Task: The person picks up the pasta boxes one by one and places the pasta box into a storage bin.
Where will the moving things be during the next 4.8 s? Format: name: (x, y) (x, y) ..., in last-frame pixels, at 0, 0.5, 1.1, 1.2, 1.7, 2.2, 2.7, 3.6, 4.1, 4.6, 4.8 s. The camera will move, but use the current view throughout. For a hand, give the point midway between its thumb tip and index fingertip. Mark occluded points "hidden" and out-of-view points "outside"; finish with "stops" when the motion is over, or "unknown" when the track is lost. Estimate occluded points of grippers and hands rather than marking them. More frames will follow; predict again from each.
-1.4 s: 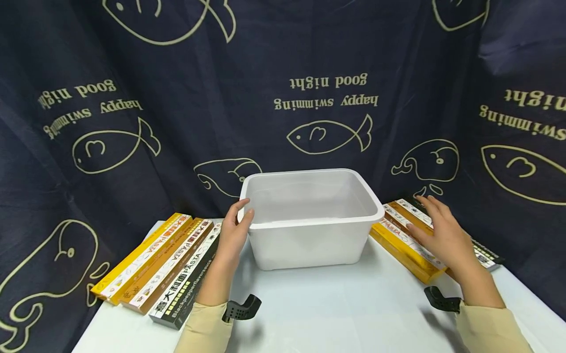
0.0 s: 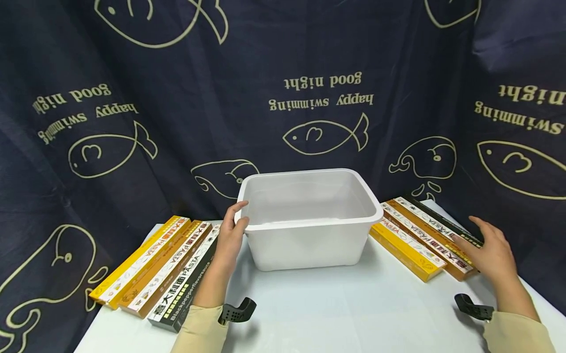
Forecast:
black pasta box: (441, 225) (441, 225) (445, 227) (445, 227) (448, 228) (448, 228) (449, 228) (450, 224) (454, 224) (455, 220) (455, 217)
right hand: (470, 227) (479, 238) (489, 242) (491, 244) (495, 251) (496, 252) (494, 243) (492, 233) (492, 230) (492, 226) (493, 223)

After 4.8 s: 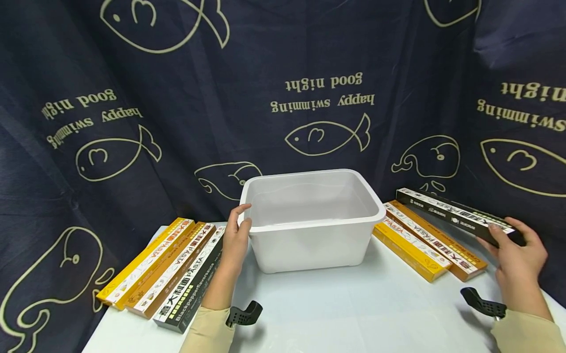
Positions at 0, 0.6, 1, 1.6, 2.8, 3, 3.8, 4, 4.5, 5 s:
black pasta box: (454, 215) (451, 204) (445, 196) (436, 184) (409, 193) (406, 195) (387, 198) (383, 198) (371, 199) (360, 200)
right hand: (498, 222) (498, 211) (498, 203) (500, 194) (474, 190) (470, 191) (446, 188) (443, 186) (428, 182) (410, 181)

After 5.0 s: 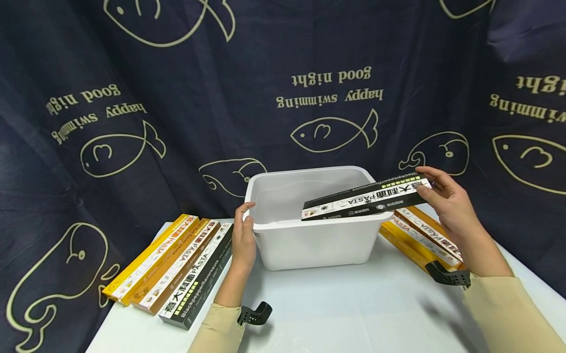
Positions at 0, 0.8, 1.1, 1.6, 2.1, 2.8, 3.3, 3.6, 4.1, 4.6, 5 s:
black pasta box: (367, 198) (351, 209) (347, 212) (340, 213) (334, 214) hidden hidden hidden hidden hidden hidden
right hand: (419, 179) (388, 182) (382, 185) (375, 189) (366, 199) (370, 193) (376, 189) (390, 189) (406, 195) (425, 203) (440, 211)

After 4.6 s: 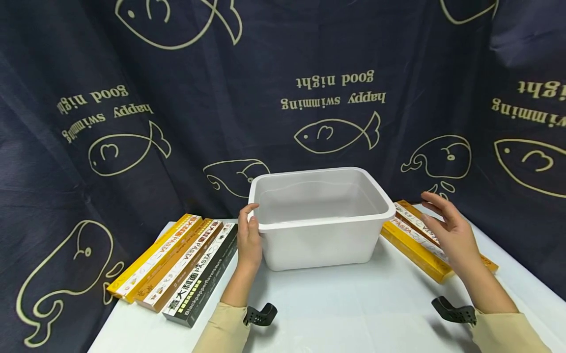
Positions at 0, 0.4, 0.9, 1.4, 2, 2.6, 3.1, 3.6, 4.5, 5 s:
brown pasta box: (432, 230) (432, 230) (432, 230) (432, 230) (432, 230) (432, 230) (442, 238) (443, 238) (445, 236) (452, 235)
right hand: (427, 205) (441, 213) (459, 220) (466, 228) (474, 240) (478, 246) (477, 255) (478, 259) (482, 255) (488, 242)

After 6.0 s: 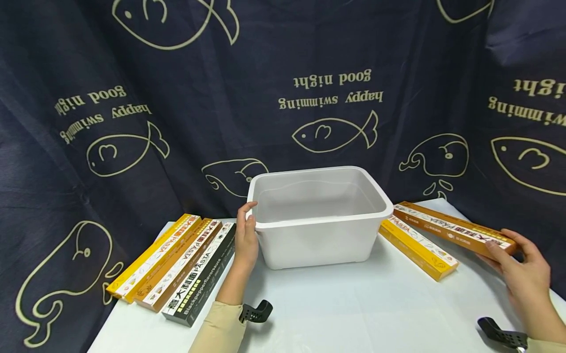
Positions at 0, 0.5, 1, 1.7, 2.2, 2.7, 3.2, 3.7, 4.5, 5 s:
brown pasta box: (448, 227) (451, 224) (448, 219) (448, 206) (446, 196) (435, 190) (421, 187) (403, 186) (380, 191) (370, 191)
right hand: (497, 237) (500, 235) (501, 230) (509, 219) (512, 212) (503, 203) (487, 198) (464, 190) (432, 186) (418, 181)

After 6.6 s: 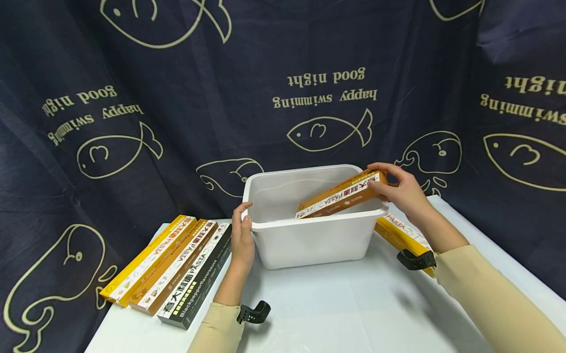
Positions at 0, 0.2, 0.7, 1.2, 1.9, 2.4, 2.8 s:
brown pasta box: (341, 197) (338, 199) (331, 199) (326, 198) (322, 198) (319, 200) (305, 215)
right hand: (371, 174) (368, 175) (358, 173) (354, 176) stops

